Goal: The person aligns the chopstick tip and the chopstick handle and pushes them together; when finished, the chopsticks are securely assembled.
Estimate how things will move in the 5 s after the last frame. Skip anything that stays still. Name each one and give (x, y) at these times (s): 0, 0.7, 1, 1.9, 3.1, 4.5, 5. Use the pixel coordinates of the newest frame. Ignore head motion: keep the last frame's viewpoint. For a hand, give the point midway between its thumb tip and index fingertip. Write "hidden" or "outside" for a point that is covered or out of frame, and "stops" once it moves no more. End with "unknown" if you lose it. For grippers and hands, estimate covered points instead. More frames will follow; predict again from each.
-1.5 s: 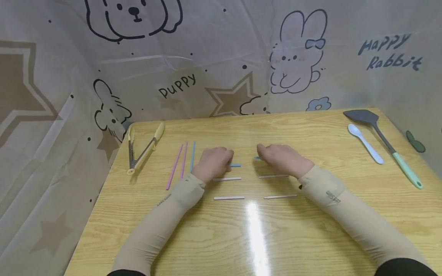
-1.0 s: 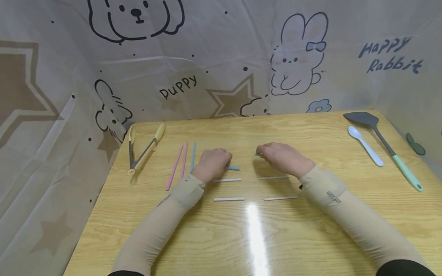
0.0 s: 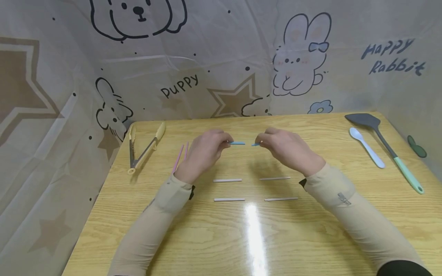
blue chopstick handle: (232, 143) (232, 145) (232, 145) (234, 147) (238, 152) (207, 172) (204, 176)
blue chopstick tip: (260, 145) (255, 142) (255, 143) (254, 145) (251, 148) (218, 144) (207, 149)
left hand: (230, 144) (232, 145) (233, 145) (233, 147) (236, 152) (211, 156) (202, 157)
right hand: (257, 146) (254, 143) (255, 144) (255, 146) (252, 149) (264, 160) (269, 172)

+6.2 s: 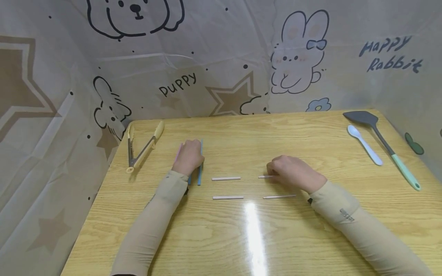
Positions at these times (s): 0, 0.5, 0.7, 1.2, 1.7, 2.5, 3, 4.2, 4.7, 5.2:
white chopstick handle: (226, 179) (226, 179) (226, 179) (226, 179) (229, 178) (231, 164) (234, 154) (238, 154) stops
white chopstick tip: (271, 176) (270, 178) (270, 177) (270, 174) (269, 170) (266, 160) (260, 150) (254, 153) stops
left hand: (198, 156) (199, 156) (199, 156) (228, 168) (227, 178) (230, 164) (233, 156) stops
right hand: (270, 178) (268, 177) (269, 176) (271, 173) (273, 168) (267, 160) (261, 153) (258, 155) stops

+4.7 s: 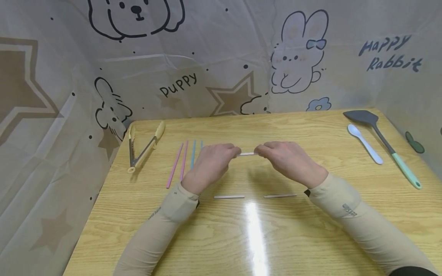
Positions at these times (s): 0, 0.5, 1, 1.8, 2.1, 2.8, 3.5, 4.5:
white chopstick handle: (240, 154) (241, 155) (242, 153) (242, 158) (245, 163) (229, 161) (215, 173) (212, 172)
white chopstick tip: (255, 153) (255, 153) (256, 151) (255, 155) (254, 158) (247, 142) (221, 145) (212, 146)
left hand: (232, 156) (231, 155) (231, 154) (233, 160) (246, 162) (236, 154) (216, 155) (209, 154)
right hand: (259, 154) (258, 153) (260, 152) (259, 155) (260, 155) (253, 158) (270, 191) (276, 196)

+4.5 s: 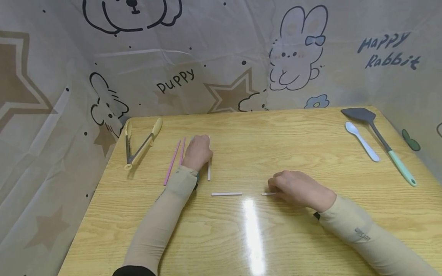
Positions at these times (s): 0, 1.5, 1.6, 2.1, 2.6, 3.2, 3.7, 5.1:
white chopstick handle: (227, 194) (228, 190) (228, 184) (232, 160) (233, 159) (234, 160) (237, 161) (240, 162)
white chopstick tip: (275, 193) (271, 181) (271, 176) (264, 160) (259, 157) (258, 159) (256, 158) (250, 157)
left hand: (207, 151) (226, 187) (225, 182) (231, 160) (232, 160) (233, 161) (234, 160) (239, 163)
right hand: (274, 194) (271, 180) (271, 177) (264, 162) (259, 159) (259, 161) (259, 158) (257, 153)

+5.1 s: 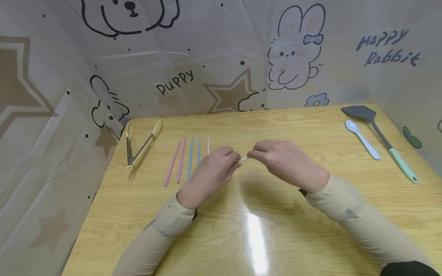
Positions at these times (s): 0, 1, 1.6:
white chopstick handle: (239, 162) (222, 169) (219, 168)
white chopstick tip: (249, 156) (230, 139) (219, 144)
left hand: (239, 162) (227, 154) (220, 156)

